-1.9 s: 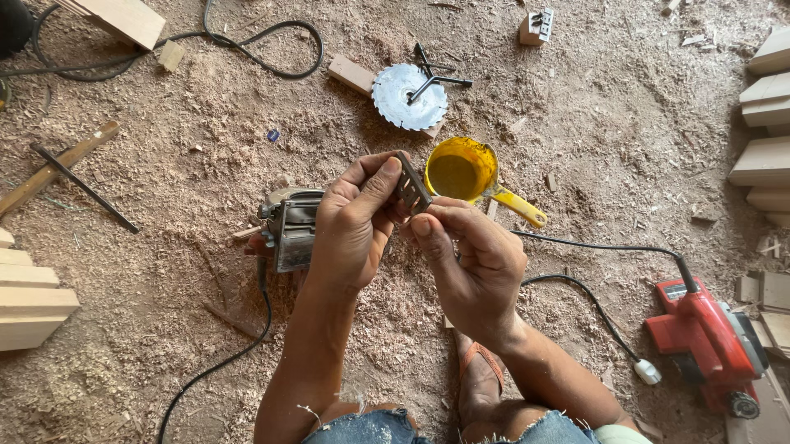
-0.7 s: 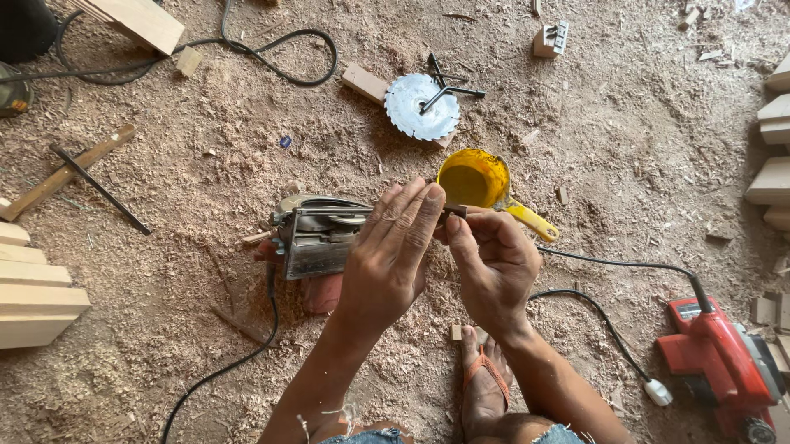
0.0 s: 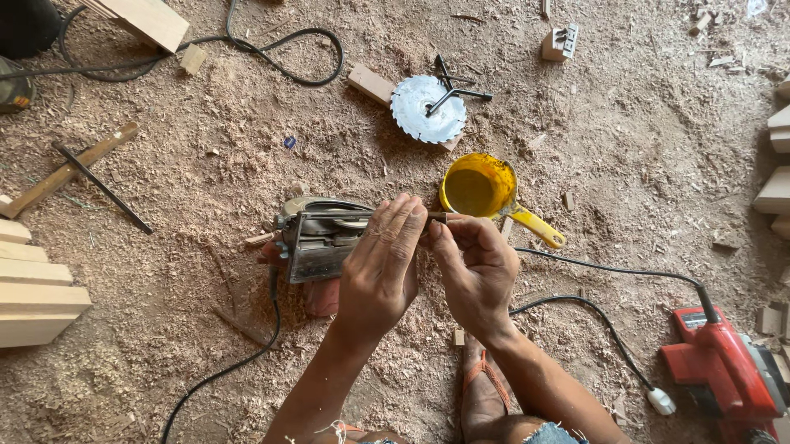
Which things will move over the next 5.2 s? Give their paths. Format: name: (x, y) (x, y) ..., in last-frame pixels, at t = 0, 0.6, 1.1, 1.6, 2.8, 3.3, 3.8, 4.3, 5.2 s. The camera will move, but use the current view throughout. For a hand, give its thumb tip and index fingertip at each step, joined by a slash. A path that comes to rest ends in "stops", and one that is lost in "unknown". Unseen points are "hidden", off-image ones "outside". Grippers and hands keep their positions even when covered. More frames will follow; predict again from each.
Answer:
slotted metal planer blade: (431, 216) (418, 219) (418, 221) (418, 233) (438, 324) (449, 273) (458, 233) (464, 201) (455, 299)
red and silver circular saw: (323, 244) (323, 244) (323, 244) (323, 244) (323, 244) (323, 244) (323, 244) (335, 285) (368, 324)
left hand: (413, 235)/(420, 207) (401, 229)/(402, 206) (402, 245)/(407, 222) (400, 254)/(407, 227) (430, 324)/(445, 297) (428, 311)/(445, 324) (419, 300)/(422, 299) (271, 264)/(271, 277) (296, 301)/(286, 277)
right hand: (440, 232)/(439, 222) (430, 234)/(429, 228) (433, 236)/(430, 229) (419, 244)/(422, 238) (447, 332)/(430, 319) (458, 340)/(424, 318) (435, 325)/(409, 309) (467, 226)/(464, 203) (458, 323)/(459, 302)

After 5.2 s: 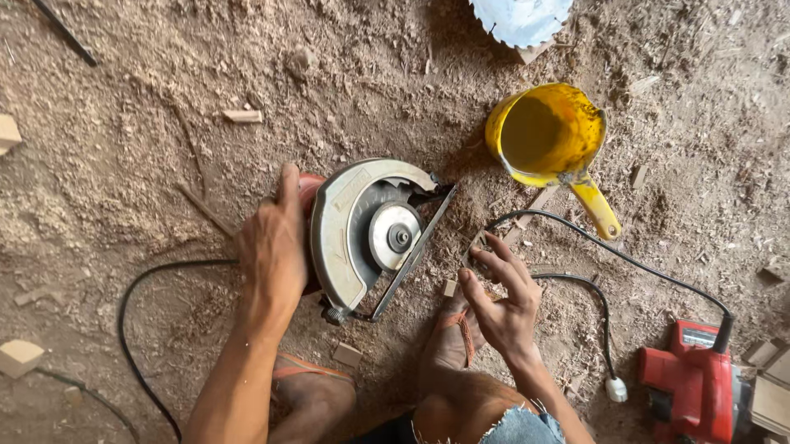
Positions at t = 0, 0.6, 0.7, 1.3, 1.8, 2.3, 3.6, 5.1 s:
slotted metal planer blade: (473, 249) (443, 245) (441, 244) (439, 244) (438, 247) (430, 255) (434, 249) (425, 260)
left hand: (285, 195)/(277, 159) (285, 199)/(289, 170) stops
right hand: (465, 278)/(476, 254) (430, 278)/(432, 258) (428, 277)/(430, 258) (427, 277)/(428, 257) (426, 279)/(426, 261) (419, 292)/(420, 273) (423, 280)/(425, 262) (414, 294)/(415, 276)

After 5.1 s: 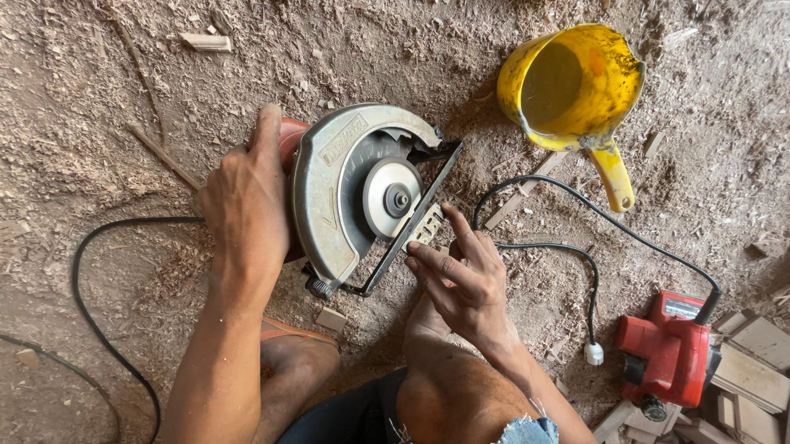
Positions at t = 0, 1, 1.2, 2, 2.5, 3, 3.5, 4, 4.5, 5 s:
slotted metal planer blade: (425, 228) (419, 235) (418, 237) (411, 243) (407, 246) (440, 266) (552, 264) (620, 293) outside outside
red and silver circular saw: (358, 195) (359, 191) (359, 190) (360, 186) (361, 182) (360, 168) (341, 84) (387, 241) stops
left hand: (269, 143)/(268, 111) (264, 134)/(272, 114) (266, 133)/(275, 107) (266, 131)/(273, 104) (272, 123)/(280, 104) (263, 100)/(275, 84) (235, 25)/(243, 22) outside outside outside
right hand: (410, 265)/(412, 246) (401, 277)/(403, 254) (399, 277)/(401, 256) (394, 284)/(397, 261) (390, 289)/(393, 266) (434, 315)/(432, 296) (607, 279)/(565, 254) (694, 299)/(633, 282) (714, 377)/(632, 366) (753, 419)/(672, 419)

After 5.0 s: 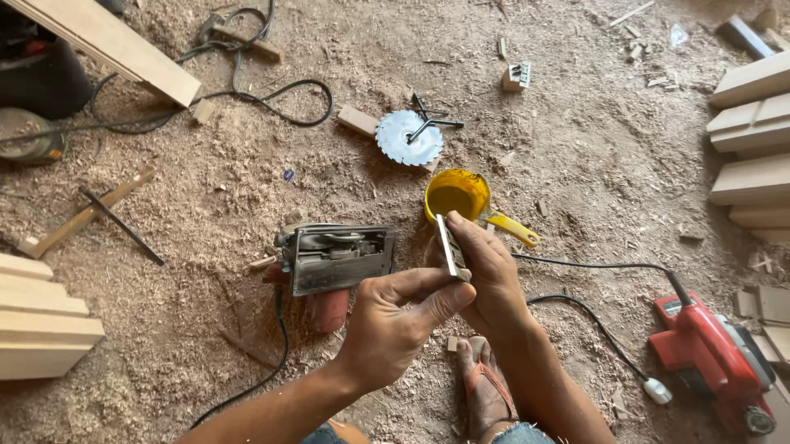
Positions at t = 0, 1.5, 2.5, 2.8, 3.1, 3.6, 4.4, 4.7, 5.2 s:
slotted metal planer blade: (452, 248) (461, 222) (463, 235) (465, 239) (470, 240) (442, 221) (474, 229) hidden hidden
left hand: (462, 298)/(471, 286) (469, 258)/(456, 247) (464, 275)/(463, 243) (469, 277)/(465, 248) (472, 280)/(468, 251) (430, 236)/(409, 186) (463, 252)/(481, 213) (461, 252)/(477, 216) (459, 249)/(481, 227)
right hand: (460, 219)/(441, 239) (484, 206)/(460, 215) (474, 247)/(446, 223) (469, 242)/(446, 226) (470, 238)/(446, 226) (470, 251)/(452, 239) (470, 248)/(457, 244) (467, 243)/(455, 239) (458, 244)/(448, 236)

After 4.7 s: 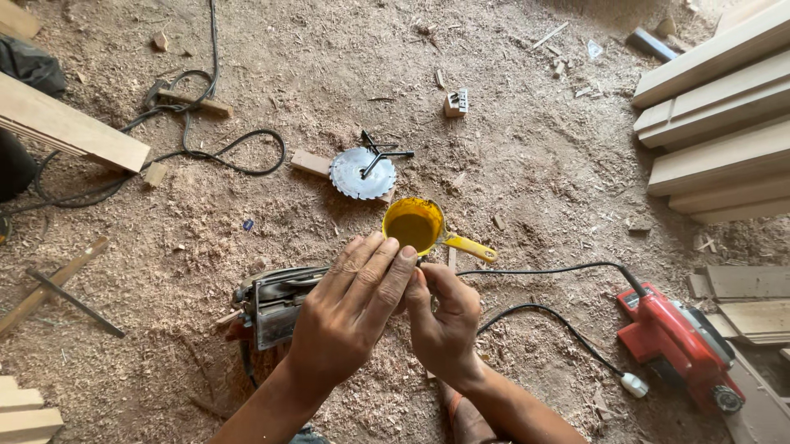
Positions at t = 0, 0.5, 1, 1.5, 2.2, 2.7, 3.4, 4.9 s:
slotted metal planer blade: hidden hidden hidden hidden (363, 222) (361, 170) (285, 154) (293, 151)
slotted metal planer blade: (463, 101) (463, 101) (463, 101) (463, 101) (463, 101) (463, 101) (463, 101) (448, 78)
left hand: (403, 287)/(410, 252) (401, 285)/(415, 261) (403, 286)/(415, 261) (397, 275)/(406, 246) (349, 291)/(356, 264) (291, 382)/(291, 348) outside unknown
right hand: (411, 278)/(402, 276) (402, 281)/(394, 274) (399, 282)/(391, 277) (404, 272)/(396, 272) (375, 276)/(368, 282) (379, 189)/(381, 193) (321, 178)/(306, 173) (450, 102)/(452, 103)

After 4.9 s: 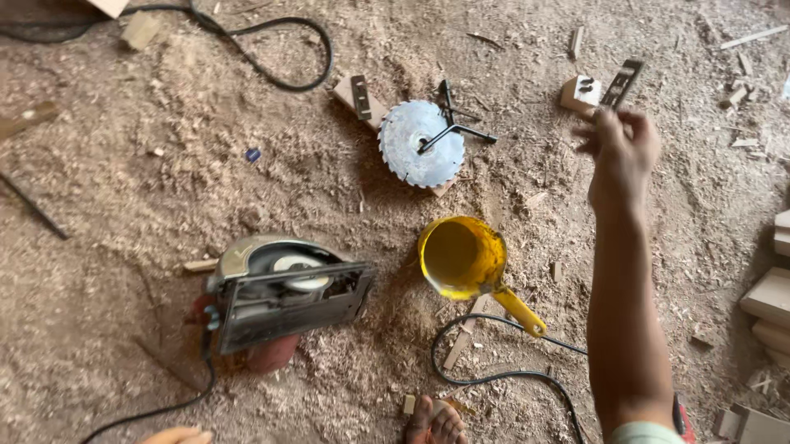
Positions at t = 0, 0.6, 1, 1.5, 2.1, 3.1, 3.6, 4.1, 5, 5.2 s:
slotted metal planer blade: (620, 86) (279, 429) outside outside outside outside outside outside outside outside
right hand: (599, 120)/(600, 120) (335, 428)/(323, 415) outside outside outside outside outside outside outside outside

